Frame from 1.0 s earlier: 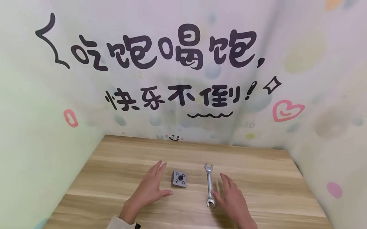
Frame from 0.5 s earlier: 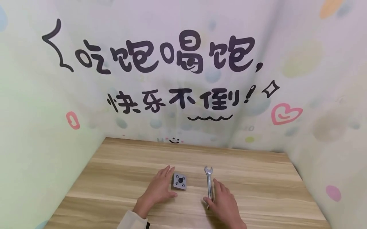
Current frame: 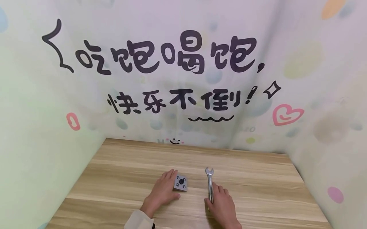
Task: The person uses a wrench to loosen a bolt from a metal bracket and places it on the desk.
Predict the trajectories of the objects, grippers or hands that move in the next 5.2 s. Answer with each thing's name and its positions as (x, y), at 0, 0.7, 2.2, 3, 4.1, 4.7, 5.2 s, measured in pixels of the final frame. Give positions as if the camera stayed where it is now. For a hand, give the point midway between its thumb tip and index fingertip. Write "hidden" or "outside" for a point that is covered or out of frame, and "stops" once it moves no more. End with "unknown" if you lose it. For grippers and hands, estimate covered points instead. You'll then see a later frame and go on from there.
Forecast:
square gray metal bracket: (181, 183) (181, 183) (182, 184) (183, 181) (185, 176) stops
silver open-end wrench: (210, 188) (210, 187) (210, 188) (213, 188) (203, 187) (202, 189) (201, 188)
black hex bolt: (182, 181) (182, 181) (182, 182) (184, 179) (185, 174) stops
left hand: (178, 182) (179, 182) (180, 183) (183, 181) (184, 176) stops
right hand: (208, 190) (211, 192) (213, 198) (212, 187) (202, 189) (200, 189) (199, 189)

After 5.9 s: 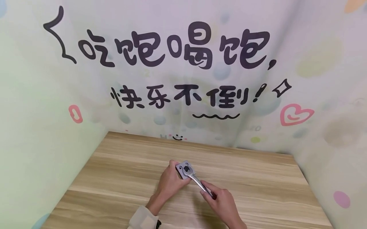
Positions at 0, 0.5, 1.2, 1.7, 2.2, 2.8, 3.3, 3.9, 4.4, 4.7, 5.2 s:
square gray metal bracket: (185, 170) (187, 170) (188, 174) (188, 177) (188, 178) (188, 181) (188, 180) (185, 168) (185, 168) (185, 168) (187, 171)
black hex bolt: (186, 169) (188, 169) (189, 172) (189, 176) (189, 177) (188, 180) (190, 178) (187, 167) (187, 166) (187, 166) (188, 170)
left hand: (185, 172) (187, 171) (189, 175) (188, 179) (188, 179) (188, 182) (189, 181) (186, 169) (186, 169) (186, 169) (187, 172)

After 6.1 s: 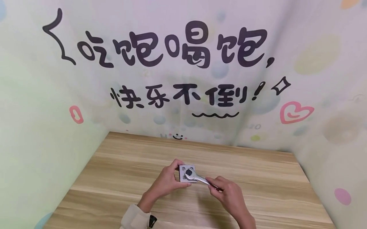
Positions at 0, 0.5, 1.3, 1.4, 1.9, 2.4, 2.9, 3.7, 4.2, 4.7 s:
square gray metal bracket: (188, 174) (188, 175) (188, 179) (188, 179) (187, 172) (185, 164) (184, 164) (186, 168) (186, 171) (187, 174)
black hex bolt: (189, 172) (189, 174) (189, 178) (189, 177) (188, 170) (186, 163) (186, 162) (187, 167) (187, 170) (188, 173)
left hand: (188, 175) (188, 177) (188, 180) (188, 180) (187, 173) (185, 165) (185, 165) (186, 170) (186, 172) (187, 176)

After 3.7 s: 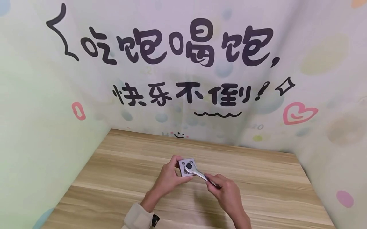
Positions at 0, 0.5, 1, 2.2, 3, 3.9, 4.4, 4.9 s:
square gray metal bracket: (188, 167) (187, 170) (189, 174) (187, 170) (188, 170) (189, 171) (192, 173) (193, 174)
silver open-end wrench: (206, 179) (207, 181) (208, 182) (224, 188) stops
black hex bolt: (189, 166) (189, 169) (190, 172) (188, 169) (189, 169) (190, 170) (193, 172) (194, 173)
left hand: (188, 169) (188, 171) (189, 175) (187, 172) (188, 172) (189, 172) (192, 175) (193, 175)
right hand: (205, 179) (206, 181) (208, 182) (225, 185) (221, 190) (221, 184) (210, 174) (198, 172)

